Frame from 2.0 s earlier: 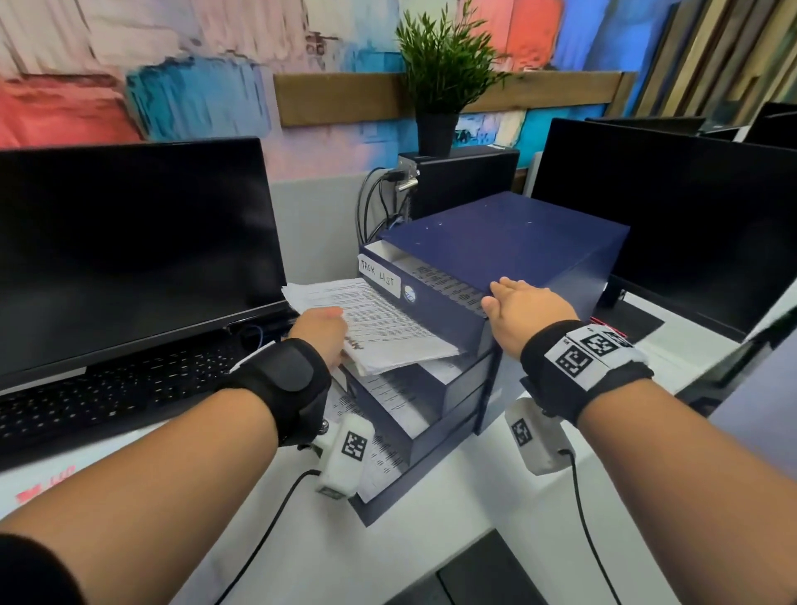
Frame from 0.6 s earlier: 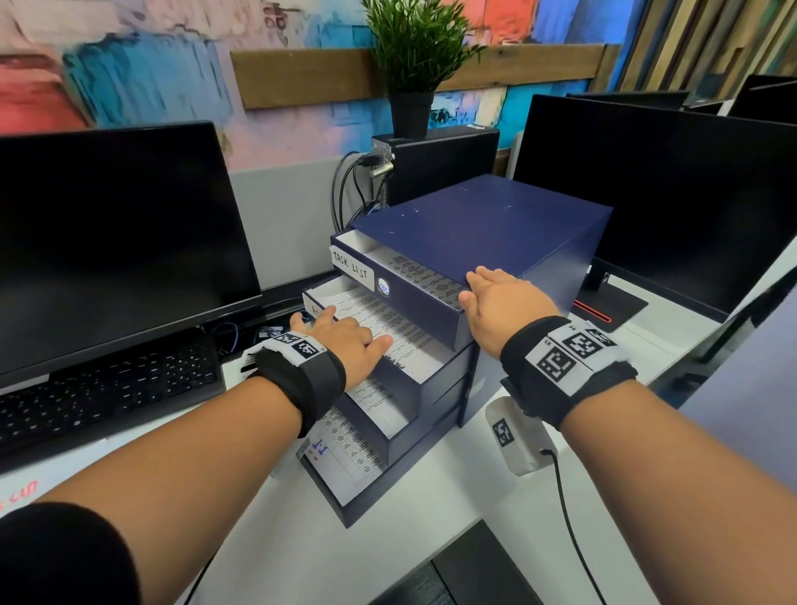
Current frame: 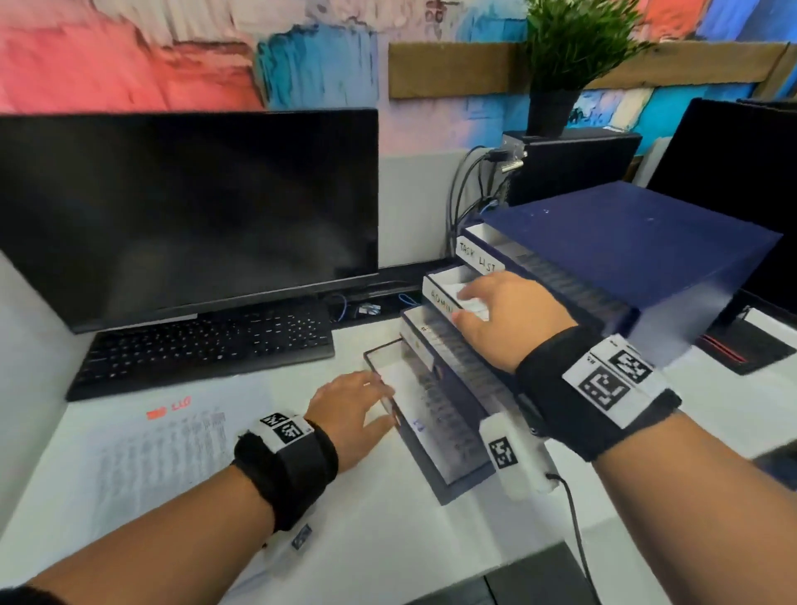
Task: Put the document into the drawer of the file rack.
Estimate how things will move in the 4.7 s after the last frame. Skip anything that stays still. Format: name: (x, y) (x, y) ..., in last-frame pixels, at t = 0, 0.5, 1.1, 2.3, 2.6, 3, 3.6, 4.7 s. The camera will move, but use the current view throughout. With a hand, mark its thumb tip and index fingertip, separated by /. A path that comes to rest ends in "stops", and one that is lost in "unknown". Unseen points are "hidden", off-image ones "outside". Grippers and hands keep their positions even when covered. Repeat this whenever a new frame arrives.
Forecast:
printed sheet with red TASK LIST heading: (168, 468) (168, 468) (135, 516) (109, 552) (116, 541) (192, 462) (268, 331) (479, 244)
left hand: (397, 408)/(397, 383) (152, 530)/(155, 495) (108, 496)/(73, 486) (146, 493)/(122, 501) (157, 419)/(168, 419) (153, 391)/(156, 373) (218, 269)/(204, 297) (390, 239)/(397, 215)
right hand: (451, 306)/(455, 291) (258, 486)/(268, 474) (239, 512)/(266, 459) (182, 431)/(185, 428) (197, 419)/(199, 403) (310, 352)/(319, 345) (477, 304)/(486, 281) (643, 291)/(630, 283)

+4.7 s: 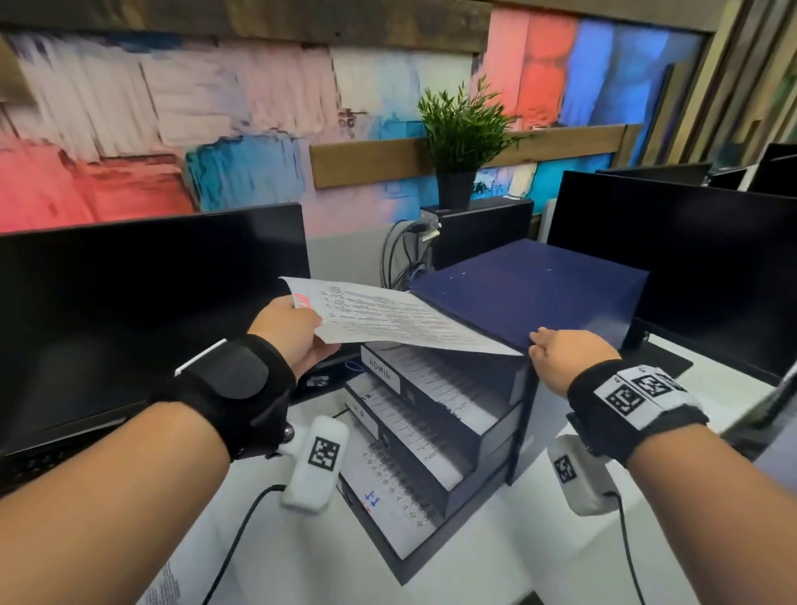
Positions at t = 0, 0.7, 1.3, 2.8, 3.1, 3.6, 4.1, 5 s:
printed sheet with red TASK LIST heading: (396, 318) (463, 334) (480, 340) hidden hidden hidden hidden hidden
printed sheets with blue IT heading: (181, 568) (181, 568) (181, 568) (181, 568) (181, 568) outside outside outside
left hand: (317, 322)/(323, 298) (423, 356)/(440, 321) (436, 356)/(462, 326) outside/(100, 565) outside outside outside outside/(9, 584)
right hand: (542, 339)/(535, 332) (547, 350)/(534, 336) (543, 358)/(530, 335) (188, 513)/(198, 485) outside/(185, 579) outside/(192, 587) outside/(194, 553) (233, 526)/(222, 532)

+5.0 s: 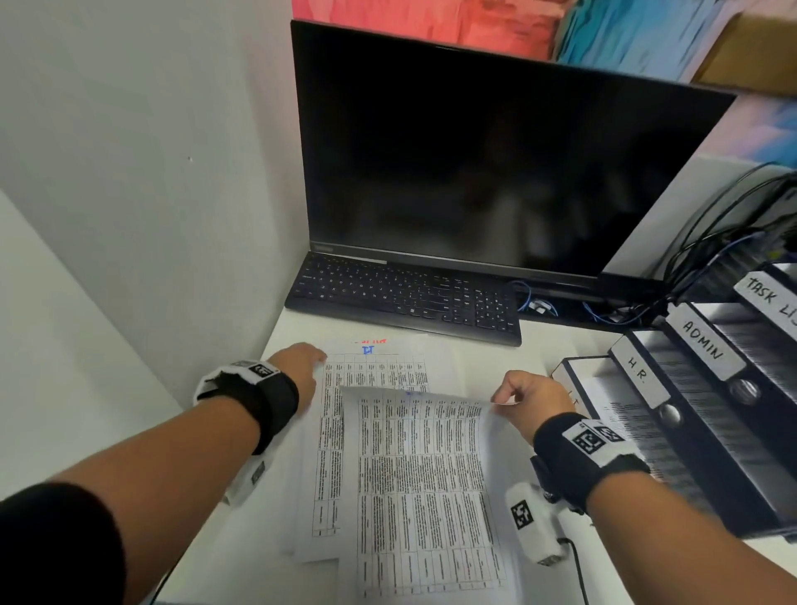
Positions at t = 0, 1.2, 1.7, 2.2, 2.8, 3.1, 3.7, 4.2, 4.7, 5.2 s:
printed sheets with blue IT heading: (423, 486) (421, 485) (411, 481) (411, 478) (419, 445) (431, 382) (445, 370) (439, 362) (444, 361) (485, 355)
left hand: (309, 377)/(324, 350) (332, 393)/(335, 352) (338, 373)/(353, 360) (359, 370)/(374, 376) (359, 349)/(379, 368) (374, 346)/(381, 324) (393, 320)/(397, 303) (390, 332)/(392, 320) (404, 338)/(394, 313) (471, 270)/(478, 258)
right hand: (498, 408)/(500, 410) (489, 407)/(493, 409) (480, 403)/(483, 405) (492, 395)/(484, 393) (511, 356)/(511, 340) (543, 315)/(550, 289) (547, 296)/(551, 253) (553, 286)/(554, 264) (554, 305)/(553, 294) (571, 287)/(558, 291)

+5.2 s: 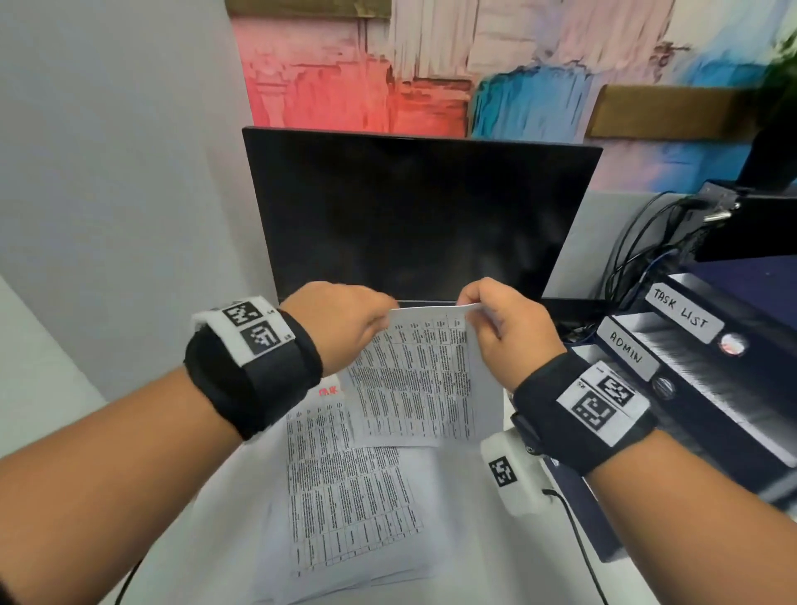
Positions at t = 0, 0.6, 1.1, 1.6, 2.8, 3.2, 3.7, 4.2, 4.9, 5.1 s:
printed sheets with blue IT heading: (417, 377) (491, 355) (507, 411) (540, 427) (606, 469) (596, 459) stops
left hand: (392, 306)/(401, 296) (404, 309)/(407, 330) (426, 382)/(430, 397) (475, 404)/(474, 410) (587, 457)/(579, 468) (589, 463)/(580, 455) (466, 452)/(462, 431) (322, 456)/(308, 441) (308, 463)/(284, 419) (305, 461)/(289, 401)
right hand: (475, 311)/(460, 315) (711, 346)/(720, 316) (764, 375)/outside (766, 380)/outside (758, 398)/outside (762, 398)/outside (610, 369)/(614, 327) (421, 471)/(409, 462) (420, 505)/(406, 480) (418, 507)/(404, 477)

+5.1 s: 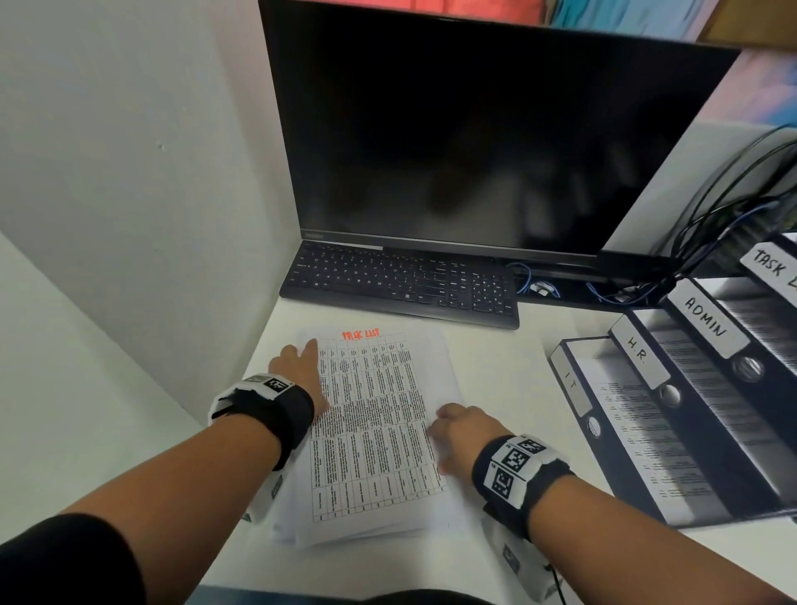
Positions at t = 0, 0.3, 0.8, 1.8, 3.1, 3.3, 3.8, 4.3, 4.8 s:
printed sheet with red TASK LIST heading: (374, 427) (374, 427) (380, 431) (442, 355) (709, 239) (778, 260) outside outside outside
left hand: (326, 405)/(311, 343) (328, 398)/(325, 333) (354, 390)/(359, 325) (391, 334)/(406, 316) (588, 219)/(602, 219) (649, 227)/(657, 226) (715, 239)/(739, 237) (711, 177)/(738, 175) (710, 140)/(749, 138)
right hand: (443, 463)/(429, 430) (442, 461)/(426, 428) (444, 460)/(426, 428) (524, 332)/(541, 319) outside outside outside outside outside

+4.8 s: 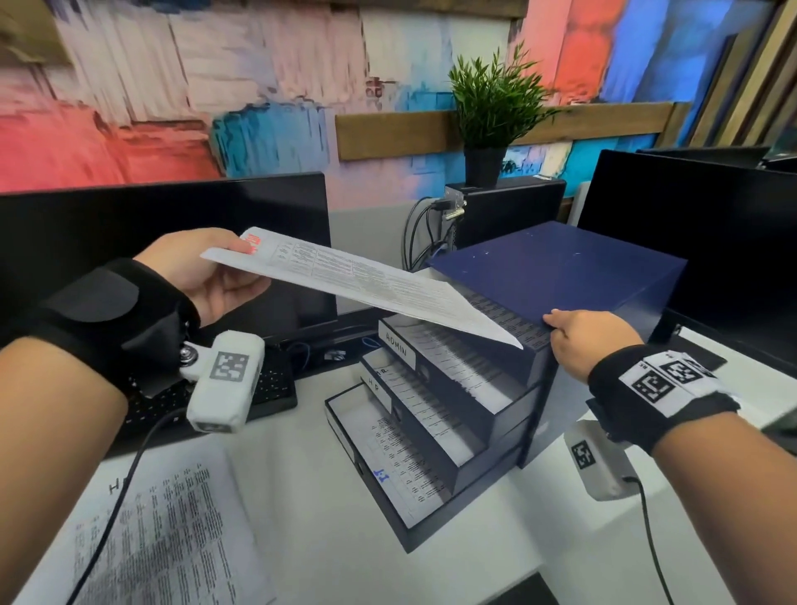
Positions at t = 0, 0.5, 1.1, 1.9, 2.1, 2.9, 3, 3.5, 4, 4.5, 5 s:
printed sheet with red TASK LIST heading: (367, 282) (387, 282) (425, 295) (474, 312) (484, 316) (493, 317) (493, 317) (493, 317) hidden hidden hidden
printed sheet with black HR heading: (156, 536) (156, 536) (156, 536) (156, 536) (156, 536) (156, 536) (156, 536) (156, 536) (156, 536) (120, 586) outside
left hand: (247, 251)/(257, 247) (281, 249)/(299, 248) (352, 279)/(343, 247) (446, 336)/(457, 292) (460, 342)/(472, 284) (452, 353)/(493, 308) (442, 359)/(479, 306) (217, 471)/(235, 433) outside/(52, 588) (59, 550)/(30, 520) (39, 586)/(42, 579)
right hand: (559, 323)/(546, 311) (561, 328)/(551, 325) (559, 330)/(547, 327) (557, 331)/(544, 317) (557, 332)/(548, 326) (553, 336)/(542, 318) (554, 334)/(543, 319) (327, 399)/(317, 381) (234, 568)/(233, 568) (231, 577)/(234, 572) (216, 555)/(224, 519)

